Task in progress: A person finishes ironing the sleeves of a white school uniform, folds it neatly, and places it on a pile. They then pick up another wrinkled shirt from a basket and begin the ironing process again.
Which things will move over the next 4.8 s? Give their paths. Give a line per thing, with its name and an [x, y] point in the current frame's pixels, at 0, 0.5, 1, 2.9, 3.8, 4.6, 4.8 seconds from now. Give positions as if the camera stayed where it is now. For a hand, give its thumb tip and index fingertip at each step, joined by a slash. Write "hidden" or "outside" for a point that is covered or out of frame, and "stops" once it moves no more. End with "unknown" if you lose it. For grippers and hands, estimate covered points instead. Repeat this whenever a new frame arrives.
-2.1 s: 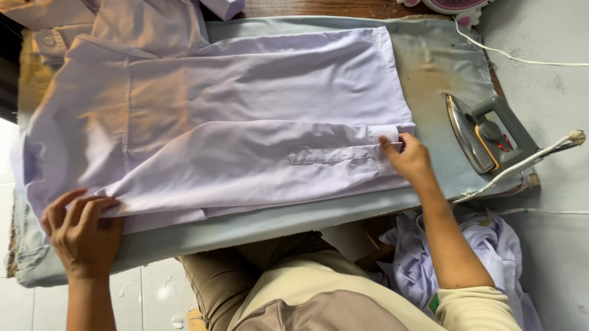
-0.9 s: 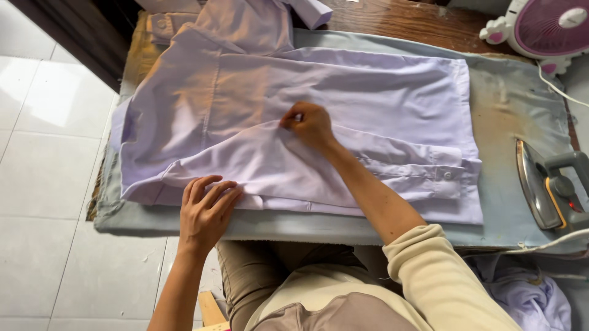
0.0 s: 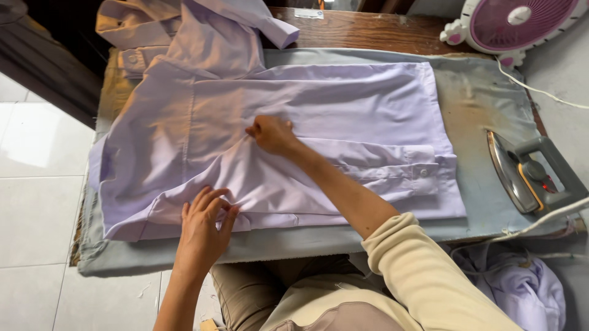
white long-sleeved uniform shirt: [271, 152] [262, 149] [271, 148] [283, 149] [286, 149] [280, 137] [275, 128]
grey corded electric iron: [531, 173] [531, 173] [531, 173] hidden [206, 206] [253, 187] [268, 164]
left hand: [237, 215]/[232, 217] [274, 209]/[265, 169] [279, 214]/[267, 171] [134, 211]/[133, 208] [119, 216]/[122, 214] [131, 211]/[122, 215] [128, 209]/[121, 215]
right hand: [250, 133]/[259, 140] [246, 127]/[266, 138] [243, 136]/[253, 121] unknown

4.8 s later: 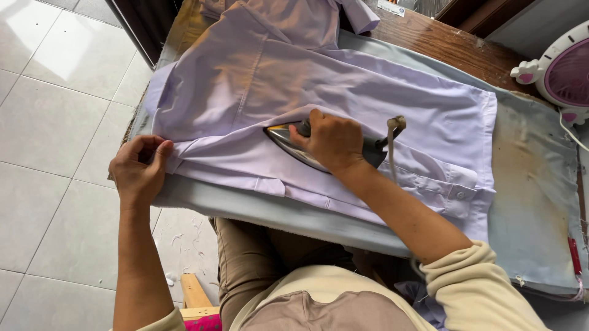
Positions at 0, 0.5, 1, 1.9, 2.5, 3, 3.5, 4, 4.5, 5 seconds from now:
white long-sleeved uniform shirt: [318, 115] [314, 122] [310, 126] [301, 120] [301, 120] [301, 120] [302, 111] [306, 114] [315, 115] [316, 118]
grey corded electric iron: [324, 144] [334, 123] [362, 140] [485, 193] [481, 130] [545, 164] [562, 166] [562, 166] [547, 174] [474, 121]
left hand: [174, 147]/[166, 150] [169, 150]/[165, 152] [166, 151]/[159, 147] [289, 173]/[286, 142] [280, 171]/[280, 142] [300, 68]/[307, 59] [267, 31]/[251, 15] [271, 3]/outside [364, 69]/[365, 55] [347, 43]/[343, 36]
right hand: [292, 139]/[319, 134] [305, 120]/[331, 117] [323, 122]/[350, 127] [430, 180]/[462, 200] [440, 122]/[460, 132] [520, 139]/[538, 157] [443, 125]/[450, 119] [460, 277]/[457, 280] [543, 151]/[576, 165] [449, 116]/[483, 118]

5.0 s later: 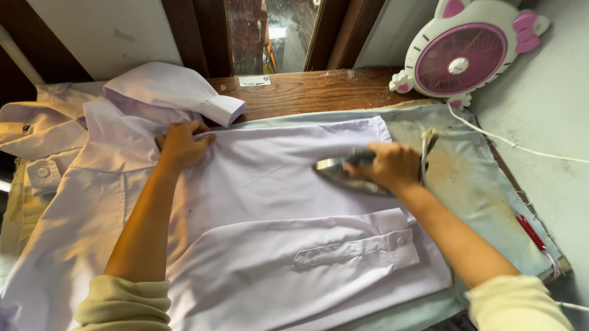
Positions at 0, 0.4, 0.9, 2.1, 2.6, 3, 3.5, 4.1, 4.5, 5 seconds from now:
white long-sleeved uniform shirt: [230, 216] [230, 218] [227, 221] [223, 234] [223, 234] [223, 240] [230, 231] [224, 229] [229, 229] [227, 223]
grey corded electric iron: [368, 172] [333, 160] [276, 151] [240, 155] [202, 211] [81, 224] [79, 228] [106, 206] [101, 236] [123, 221]
left hand: [217, 143]/[210, 137] [210, 138]/[206, 136] [204, 132]/[203, 132] [48, 246]/[46, 246] outside outside outside outside outside outside
right hand: [343, 178]/[374, 167] [316, 175]/[339, 155] [253, 165]/[276, 143] [213, 161]/[242, 144] [174, 214]/[214, 194] [44, 244]/[80, 205] [47, 249]/[82, 206] [66, 210]/[110, 180] [79, 256]/[106, 210] [92, 233]/[130, 197]

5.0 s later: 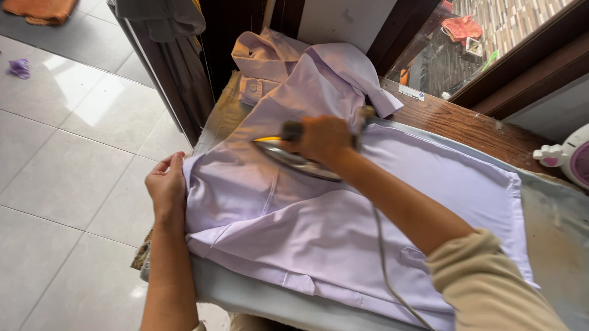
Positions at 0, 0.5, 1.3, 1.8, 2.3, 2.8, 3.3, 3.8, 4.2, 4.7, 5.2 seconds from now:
white long-sleeved uniform shirt: [341, 198] [340, 203] [348, 192] [348, 192] [356, 191] [357, 188] [345, 197] [344, 230] [347, 236] [347, 237] [336, 227]
grey corded electric iron: [306, 152] [370, 178] [455, 178] [427, 148] [516, 198] outside outside stops
left hand: [176, 160]/[178, 158] [176, 160]/[177, 160] [196, 147]/[195, 133] [272, 132]/[263, 115] [305, 97]/[284, 101] [321, 86]/[300, 84] [298, 78]/[293, 71] [197, 200]/[194, 188] [313, 152]/[288, 126] [300, 127]/[295, 126] [272, 234]/[279, 234]
right hand: [281, 148]/[309, 137] [358, 186]/[381, 168] [437, 167]/[469, 172] [415, 139]/[441, 143] [507, 181]/[532, 190] [580, 242]/outside [487, 186]/[491, 180] [546, 299]/[540, 294] [539, 303]/[531, 294] [524, 301]/[518, 289] [528, 303]/[518, 290]

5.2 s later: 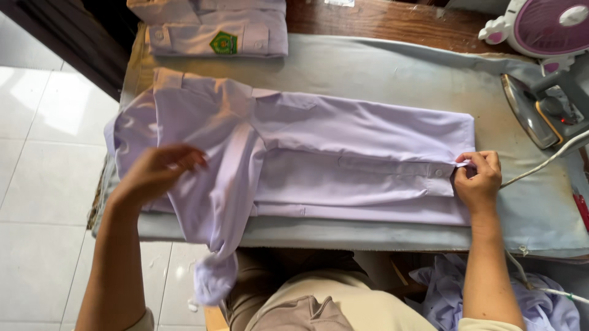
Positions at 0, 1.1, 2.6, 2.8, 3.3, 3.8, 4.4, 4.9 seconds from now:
left hand: [197, 166]/[208, 166] [163, 95]/[154, 68] [268, 120]/[271, 98] [261, 124]/[265, 100] [173, 90]/[175, 88] [173, 78]/[169, 83] [187, 86]/[180, 78] [184, 86]/[178, 77]
right hand: [470, 175]/[460, 166] [456, 120]/[473, 113] [479, 177]/[465, 164] [452, 148]/[441, 132] [407, 141]/[433, 119] stops

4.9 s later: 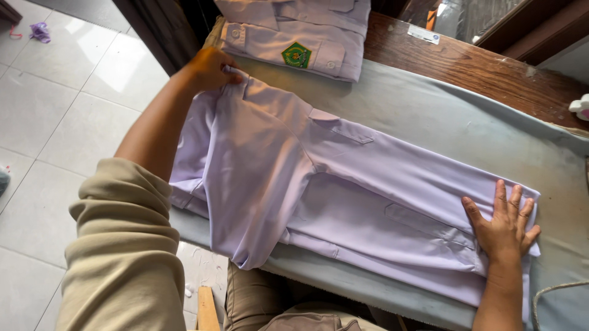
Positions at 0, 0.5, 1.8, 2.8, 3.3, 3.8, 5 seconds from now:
white long-sleeved uniform shirt: [341, 179] [334, 181] [334, 181] [334, 181] [334, 181] [334, 181] [325, 187]
grey corded electric iron: [586, 188] [586, 188] [586, 188] [586, 188] [586, 188] [586, 188] [299, 112]
left hand: [247, 86]/[244, 76] [143, 157]/[138, 171] [147, 197]/[124, 169] [264, 110]/[272, 82] [338, 164]/[336, 126] [240, 113]/[237, 103] [228, 80]/[226, 87]
right hand: [466, 203]/[502, 186] [467, 200]/[503, 185] [469, 203]/[504, 186] [487, 201]/[526, 178] [558, 193]/[573, 178] outside [265, 110]/[291, 102]

